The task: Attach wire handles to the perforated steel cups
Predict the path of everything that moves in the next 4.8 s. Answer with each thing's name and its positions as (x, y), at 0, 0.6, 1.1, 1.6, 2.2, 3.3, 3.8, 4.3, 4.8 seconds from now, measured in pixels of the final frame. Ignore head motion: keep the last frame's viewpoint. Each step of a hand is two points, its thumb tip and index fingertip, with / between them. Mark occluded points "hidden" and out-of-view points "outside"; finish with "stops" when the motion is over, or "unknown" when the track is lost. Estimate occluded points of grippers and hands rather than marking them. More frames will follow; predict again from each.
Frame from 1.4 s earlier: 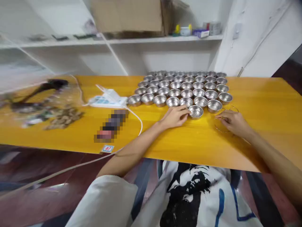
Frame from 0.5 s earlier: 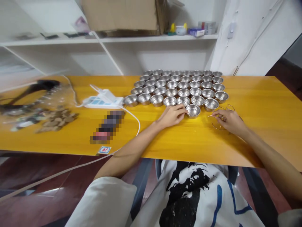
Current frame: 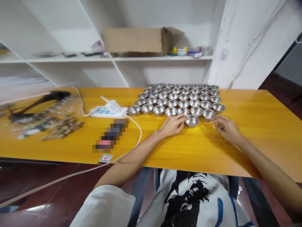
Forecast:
perforated steel cup: (192, 120) (191, 121) (189, 130) (190, 129) (192, 130) (198, 133) (198, 133) (199, 133) (195, 129)
curved wire handle: (214, 122) (213, 126) (215, 126) (214, 127) (212, 128) (211, 133) (212, 132) (212, 131) (203, 126)
left hand: (182, 121)/(188, 120) (182, 122)/(187, 120) (190, 133)/(184, 129) (196, 142)/(195, 125) (196, 146)/(195, 113) (201, 152)/(199, 124) (202, 153)/(200, 125) (203, 151)/(201, 124) (201, 141)/(197, 124)
right hand: (215, 124)/(211, 126) (214, 124)/(213, 120) (216, 121)/(214, 124) (212, 124)/(211, 123) (213, 124)/(211, 120) (205, 127)/(206, 128) (206, 126)/(208, 127) (206, 125)/(208, 127) (201, 124)/(200, 125)

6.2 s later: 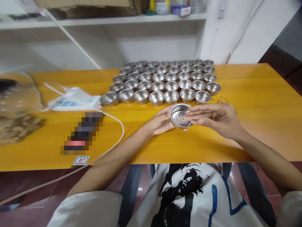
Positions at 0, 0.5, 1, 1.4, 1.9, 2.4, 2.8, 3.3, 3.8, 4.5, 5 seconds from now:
perforated steel cup: (182, 116) (185, 119) (186, 120) (186, 123) (185, 127) (185, 124) stops
curved wire handle: (191, 118) (196, 121) (199, 120) (198, 125) (199, 121) (199, 120) (198, 124) stops
left hand: (174, 116)/(185, 110) (176, 113)/(185, 113) (172, 111)/(188, 115) (176, 113)/(188, 116) (175, 116)/(189, 116) (181, 107)/(186, 114) (184, 109)/(187, 115) (184, 109)/(188, 116) (186, 109)/(192, 115) (185, 111)/(192, 117) (186, 114)/(192, 117)
right hand: (194, 123)/(189, 114) (197, 114)/(198, 118) (204, 103)/(207, 122) (206, 144)/(206, 139) (205, 132)/(208, 134) (209, 136)/(208, 133) (202, 133)/(206, 133) (199, 129)/(206, 133) (195, 132)/(198, 132) stops

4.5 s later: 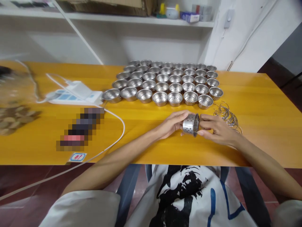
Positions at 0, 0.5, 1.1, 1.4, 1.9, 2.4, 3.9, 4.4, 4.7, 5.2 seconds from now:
perforated steel cup: (191, 125) (192, 125) (192, 126) (191, 126) (189, 120) (186, 116) (227, 75) (221, 69) stops
curved wire handle: (200, 125) (200, 125) (200, 126) (199, 126) (194, 116) (187, 115) hidden hidden hidden hidden
left hand: (190, 113)/(196, 119) (192, 116)/(196, 120) (192, 116)/(193, 122) (193, 117)/(195, 121) (188, 107)/(194, 121) (184, 106)/(193, 114) (187, 109)/(198, 118) (195, 120)/(197, 123) (187, 106)/(191, 107) (195, 116)/(207, 110)
right hand: (197, 134)/(201, 135) (198, 133)/(202, 136) (197, 134)/(201, 137) (197, 134)/(201, 137) (199, 115)/(196, 117) (196, 120)/(192, 120) (224, 68)/(228, 68) (226, 71)/(225, 73) (235, 87)/(232, 87) (221, 80)/(218, 76)

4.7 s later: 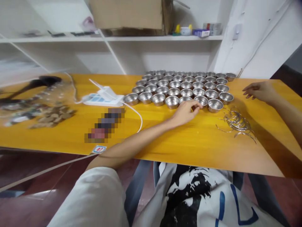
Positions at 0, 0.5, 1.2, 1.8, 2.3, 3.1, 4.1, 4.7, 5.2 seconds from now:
perforated steel cup: (215, 106) (216, 106) (216, 107) (205, 120) (203, 122) (204, 125) (198, 124) (204, 128) (204, 127)
curved wire handle: hidden hidden hidden hidden (219, 127) (224, 120) (219, 128) (221, 126) (222, 126)
left hand: (198, 109)/(202, 110) (206, 120)/(218, 115) (206, 119)/(216, 114) (202, 126)/(199, 123) (203, 133)/(204, 113) (199, 136)/(206, 117) (205, 137)/(200, 117) (211, 143)/(206, 117) (212, 148)/(204, 116)
right hand: (246, 93)/(244, 93) (231, 87)/(228, 84) (233, 87)/(229, 82) (227, 109)/(225, 109) (225, 132)/(223, 132) (222, 117)/(221, 113) (217, 127)/(216, 125) (219, 123)/(217, 122) (220, 122)/(218, 121)

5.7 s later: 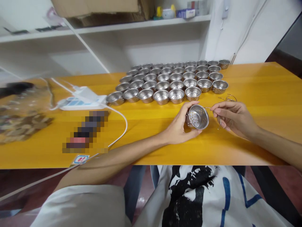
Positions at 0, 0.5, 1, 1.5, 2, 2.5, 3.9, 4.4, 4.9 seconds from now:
perforated steel cup: (197, 117) (197, 116) (197, 115) (197, 119) (197, 121) (193, 122) (196, 125) (200, 124) (196, 115)
curved wire handle: (217, 115) (214, 115) (212, 116) (211, 118) (209, 118) (205, 120) (207, 121) (206, 115) (202, 110)
left hand: (202, 134)/(199, 103) (202, 131)/(200, 103) (202, 131)/(199, 103) (201, 135)/(203, 110) (201, 133)/(204, 113) (201, 135)/(205, 113) (204, 138)/(208, 115) (202, 136)/(208, 118) (200, 124)/(203, 108)
right hand: (214, 111)/(212, 111) (213, 112)/(211, 112) (212, 118)/(209, 111) (211, 115)/(212, 120) (210, 116)/(213, 126) (204, 121)/(217, 128) (203, 125)/(214, 132) (209, 111)/(204, 113) (208, 121)/(201, 119)

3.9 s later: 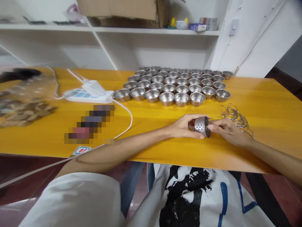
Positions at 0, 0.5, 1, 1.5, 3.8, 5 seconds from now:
perforated steel cup: (202, 126) (204, 125) (201, 116) (209, 108) (240, 74) (240, 74)
perforated steel cup: (197, 99) (197, 99) (197, 99) (197, 99) (196, 98) (199, 116)
curved wire handle: (209, 125) (209, 120) (205, 114) hidden hidden hidden
left hand: (205, 141)/(210, 121) (203, 138)/(210, 123) (203, 127)/(206, 113) (203, 123)/(206, 107) (190, 114)/(198, 111) (200, 127)/(198, 105)
right hand: (206, 129)/(215, 136) (212, 117)/(207, 118) (210, 125)/(204, 123) (210, 116)/(211, 106) unknown

